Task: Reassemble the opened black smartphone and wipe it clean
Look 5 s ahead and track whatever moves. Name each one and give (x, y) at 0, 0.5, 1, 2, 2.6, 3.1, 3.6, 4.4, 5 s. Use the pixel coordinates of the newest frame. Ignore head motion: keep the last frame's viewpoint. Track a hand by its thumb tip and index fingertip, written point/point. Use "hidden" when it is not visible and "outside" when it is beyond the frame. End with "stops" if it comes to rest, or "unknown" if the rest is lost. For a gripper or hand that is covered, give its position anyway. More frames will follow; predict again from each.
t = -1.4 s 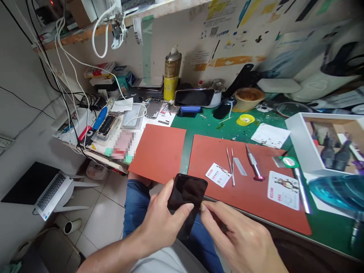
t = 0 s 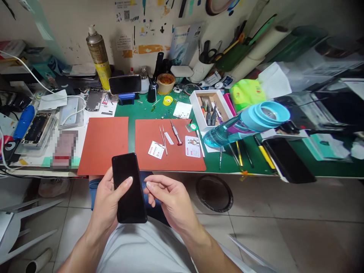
black smartphone: (129, 188) (126, 187) (129, 190) (127, 184) (128, 181) (127, 178) (124, 178) (125, 177) (130, 180)
left hand: (134, 178)/(128, 166) (131, 176)/(123, 164) (133, 180)/(127, 167) (130, 174)/(125, 165) (131, 170)/(128, 163) (132, 167)/(126, 158) (129, 166)/(120, 155) (131, 166)/(121, 155) (119, 163)/(124, 157)
right hand: (146, 183)/(144, 182) (139, 204)/(139, 188) (138, 188)/(139, 194) (142, 207)/(142, 196) (141, 197)/(147, 205) (146, 195)/(145, 199) (145, 197)/(142, 203) (146, 196)/(142, 200) (145, 194)/(137, 192)

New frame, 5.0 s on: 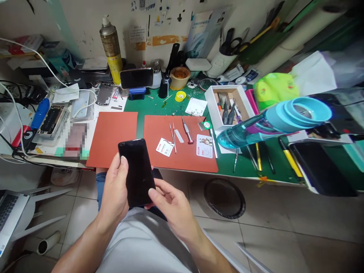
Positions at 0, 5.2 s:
black smartphone: (137, 173) (102, 162)
left hand: (127, 155)/(132, 150) (87, 153)/(96, 148)
right hand: (152, 188)/(143, 186) (146, 71)/(148, 62)

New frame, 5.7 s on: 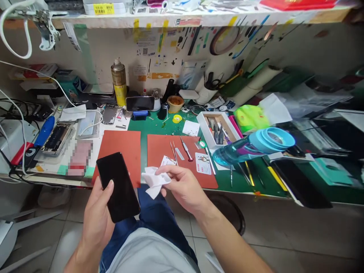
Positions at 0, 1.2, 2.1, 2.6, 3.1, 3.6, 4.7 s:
black smartphone: (118, 187) (133, 194) (148, 221) (151, 227) (135, 192) (148, 214) (147, 208)
small white wiping cloth: (155, 181) (159, 218) (170, 197) (168, 191) (159, 213) (164, 180) (153, 213)
left hand: (113, 178)/(109, 166) (133, 187)/(127, 172) (145, 222)/(142, 200) (137, 200)/(142, 184) (134, 186)/(131, 175) (145, 205)/(146, 189) (133, 192)/(145, 187)
right hand: (157, 183)/(157, 176) (153, 224)/(158, 218) (167, 208)/(170, 201) (169, 197)/(174, 192) (154, 218)/(158, 215) (161, 185)/(167, 180) (156, 210)/(161, 200)

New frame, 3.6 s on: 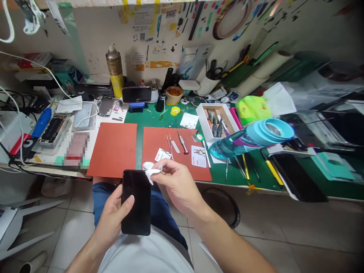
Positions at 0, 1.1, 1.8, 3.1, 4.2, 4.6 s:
black smartphone: (136, 202) (134, 196) (131, 198) (121, 187) (139, 200) (131, 192)
small white wiping cloth: (151, 171) (141, 202) (125, 204) (133, 202) (132, 172) (140, 192)
left hand: (133, 194)/(136, 180) (121, 182)/(134, 178) (110, 181)/(130, 176) (111, 175)/(123, 171) (118, 179)/(140, 176) (121, 177)/(131, 171)
right hand: (148, 175)/(155, 171) (145, 199)/(150, 190) (130, 191)/(144, 154) (139, 212)/(143, 179) (129, 179)/(142, 149) (141, 201)/(147, 176)

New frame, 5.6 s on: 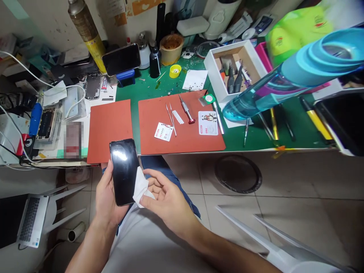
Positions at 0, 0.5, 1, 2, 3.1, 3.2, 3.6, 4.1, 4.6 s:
black smartphone: (126, 172) (137, 185) (125, 183) (134, 191) (124, 176) (121, 177) (129, 189) (133, 192) (132, 188)
small white wiping cloth: (142, 188) (150, 147) (143, 154) (129, 166) (124, 191) (118, 205) (133, 150) (123, 159) (121, 162)
left hand: (114, 160)/(128, 153) (124, 171)/(133, 163) (108, 157)/(131, 153) (110, 167)/(132, 153) (104, 162)/(121, 148) (102, 162)/(120, 148) (110, 170)/(115, 154) (118, 173)/(125, 158) (107, 168)/(121, 155)
right hand: (139, 200)/(141, 174) (145, 155)/(144, 147) unknown

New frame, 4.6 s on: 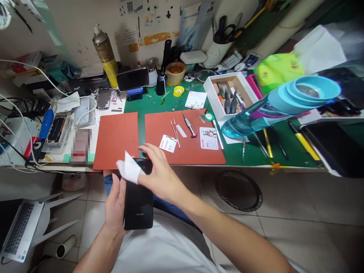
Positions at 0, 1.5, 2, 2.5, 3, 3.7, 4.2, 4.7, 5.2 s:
black smartphone: (139, 195) (138, 198) (141, 201) (143, 200) (146, 204) (145, 197) (138, 185) (139, 189) (137, 189)
small white wiping cloth: (130, 168) (152, 168) (154, 166) (154, 165) (141, 167) (140, 181) (132, 212) (147, 177) (147, 184)
left hand: (116, 173)/(129, 162) (125, 175)/(129, 164) (130, 177)/(135, 169) (131, 175)/(137, 165) (127, 175)/(142, 166) (120, 172)/(143, 162) (118, 167)/(136, 157) (125, 171)/(140, 162) (121, 170)/(136, 160)
right hand: (137, 176)/(136, 152) (150, 172)/(150, 154) (153, 169)/(147, 161) (151, 169)/(147, 162) (139, 167)/(133, 164) (141, 185)/(130, 185) (133, 213)/(120, 217) (146, 181)/(136, 178) (152, 181)/(141, 180)

